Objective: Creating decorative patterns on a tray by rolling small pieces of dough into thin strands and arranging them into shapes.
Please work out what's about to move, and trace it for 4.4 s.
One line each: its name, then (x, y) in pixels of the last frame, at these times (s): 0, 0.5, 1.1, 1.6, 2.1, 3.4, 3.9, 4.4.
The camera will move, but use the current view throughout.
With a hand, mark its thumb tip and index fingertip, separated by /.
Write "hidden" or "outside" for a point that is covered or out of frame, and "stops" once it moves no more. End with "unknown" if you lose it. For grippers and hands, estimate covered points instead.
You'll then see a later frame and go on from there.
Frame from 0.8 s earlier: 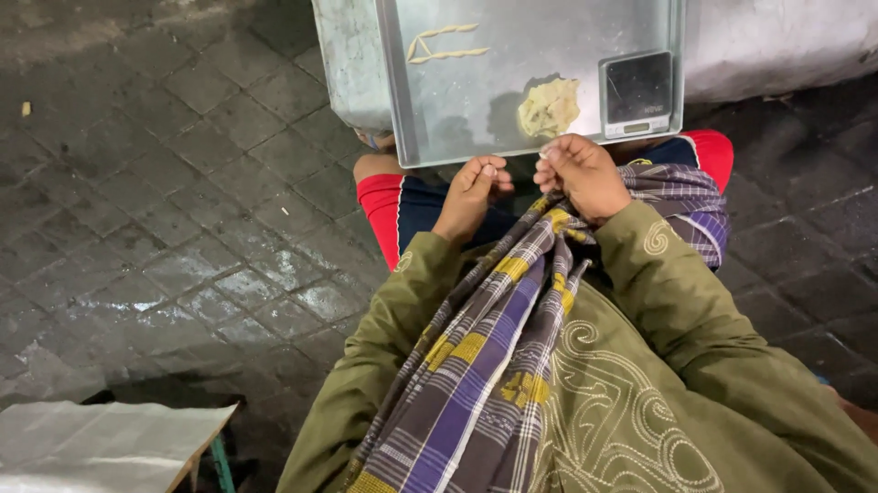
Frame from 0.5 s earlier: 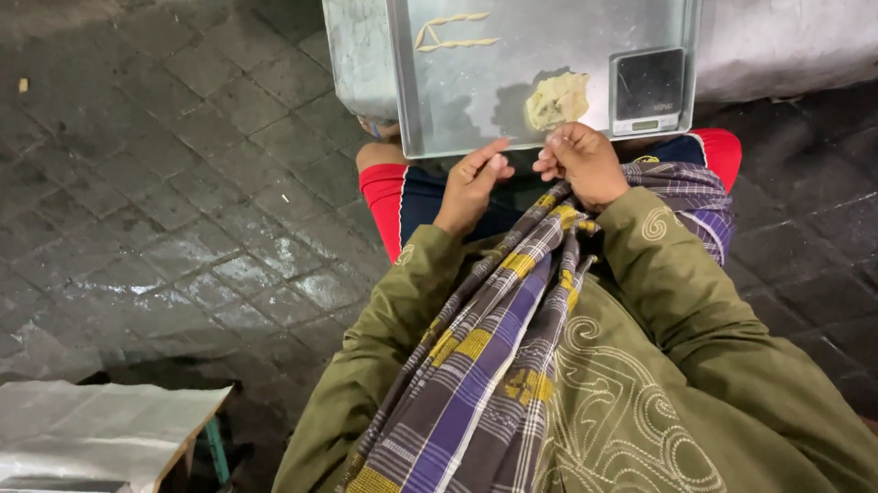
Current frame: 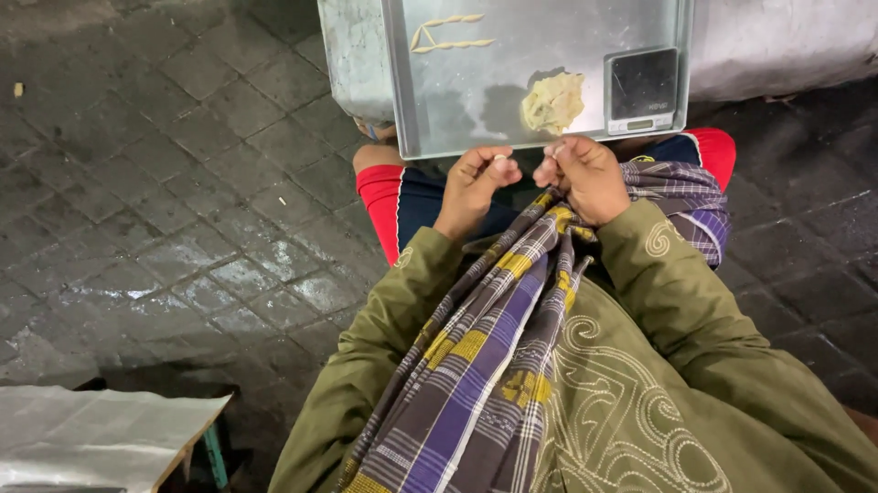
small dough piece: (501, 160) (509, 159) (509, 160) (506, 163) (515, 159) (549, 165) hidden hidden
small dough piece: (550, 151) (558, 153) (553, 155) (548, 161) (542, 165) (559, 165) (601, 134) (600, 133)
left hand: (503, 158)/(506, 146) (510, 159)/(514, 144) (506, 161)/(515, 152) (504, 162)/(515, 153) (512, 159)/(517, 143) (554, 166)/(555, 159) (536, 106)/(532, 105) (534, 115)/(538, 110)
right hand: (556, 147)/(544, 143) (562, 151)/(551, 144) (557, 158)/(550, 145) (550, 159)/(541, 151) (542, 168)/(543, 151) (558, 168)/(562, 157) (604, 133)/(608, 123) (603, 134)/(596, 127)

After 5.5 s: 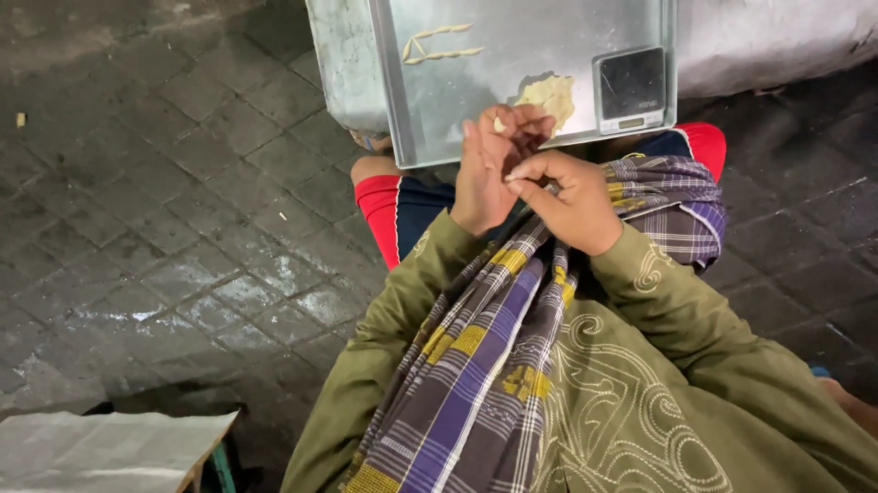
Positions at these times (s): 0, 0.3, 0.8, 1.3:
small dough piece: (499, 126) (509, 126) (546, 147) (524, 125)
left hand: (465, 121)/(508, 127) (469, 133)/(521, 129) (534, 127)/(524, 137) (479, 128)/(518, 111)
right hand: (513, 181)/(517, 165) (518, 180)/(516, 178) (572, 94)/(579, 45) (517, 108)/(582, 52)

